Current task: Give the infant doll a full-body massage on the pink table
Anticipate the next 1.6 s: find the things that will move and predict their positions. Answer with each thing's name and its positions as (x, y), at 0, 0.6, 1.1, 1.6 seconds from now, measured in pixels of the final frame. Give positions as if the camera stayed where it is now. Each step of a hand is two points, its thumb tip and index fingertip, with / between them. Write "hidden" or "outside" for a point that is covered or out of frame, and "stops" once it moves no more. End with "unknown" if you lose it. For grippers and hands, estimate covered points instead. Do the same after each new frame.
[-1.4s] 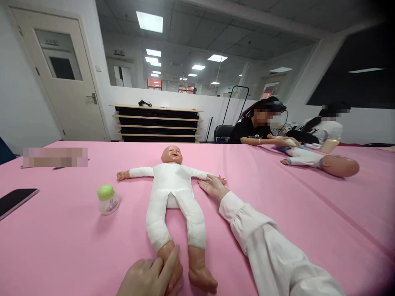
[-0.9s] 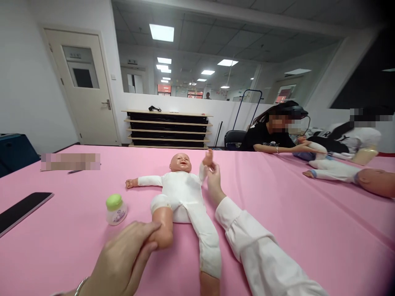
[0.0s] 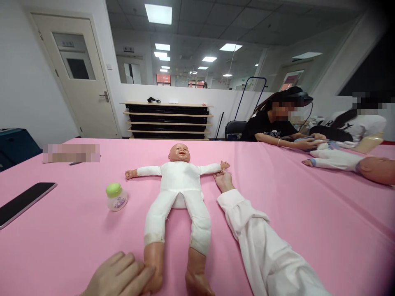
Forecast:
left hand: (148, 279)/(153, 268) (159, 201)/(163, 191) (154, 216)/(159, 206) (153, 229)/(156, 217)

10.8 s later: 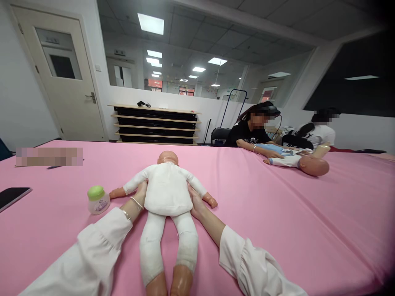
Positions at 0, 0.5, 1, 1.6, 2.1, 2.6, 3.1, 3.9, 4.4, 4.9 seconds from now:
small clear bottle with green cap: (98, 200) (98, 200) (98, 200) (144, 207) (106, 201) stops
right hand: (187, 183)/(179, 182) (177, 188)/(179, 180) (184, 188)/(184, 182) (159, 186)/(142, 191) (161, 184)/(144, 183) (161, 173)/(149, 168) (176, 183)/(172, 175) (176, 170)/(174, 162) (170, 176)/(177, 168) (168, 183)/(162, 175)

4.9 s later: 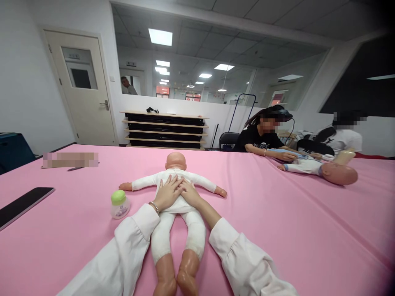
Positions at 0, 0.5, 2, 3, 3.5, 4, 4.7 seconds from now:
left hand: (183, 187)/(183, 179) (173, 179)/(173, 170) (156, 174)/(151, 167) (156, 176)/(154, 168) (149, 176)/(146, 173) (163, 183)/(164, 175) (185, 200)/(185, 186)
right hand: (178, 188)/(172, 180) (179, 178)/(180, 167) (199, 169)/(199, 166) (196, 174)/(197, 166) (203, 177)/(204, 175) (188, 183)/(187, 175) (178, 201)/(176, 184)

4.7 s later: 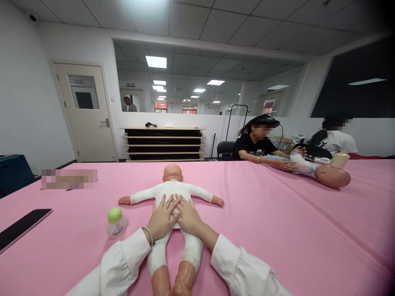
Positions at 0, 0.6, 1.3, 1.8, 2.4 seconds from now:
left hand: (181, 215)/(180, 200) (171, 245)/(177, 228) (169, 241)/(176, 228) outside/(183, 283) (179, 216)/(183, 202)
right hand: (174, 216)/(172, 198) (172, 249)/(172, 218) (181, 251)/(170, 250) (181, 248)/(175, 253) (176, 217)/(170, 201)

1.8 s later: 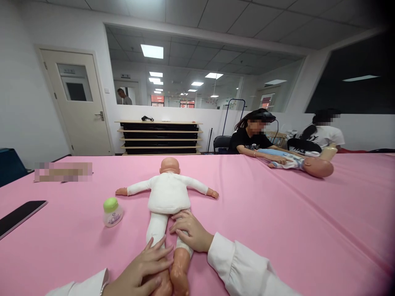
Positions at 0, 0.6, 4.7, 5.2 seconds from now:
left hand: (163, 280)/(176, 262) (174, 204)/(178, 192) (132, 184)/(113, 188) (133, 185)/(119, 183)
right hand: (176, 232)/(169, 237) (172, 205)/(166, 191) (211, 180)/(217, 185) (210, 182)/(214, 180)

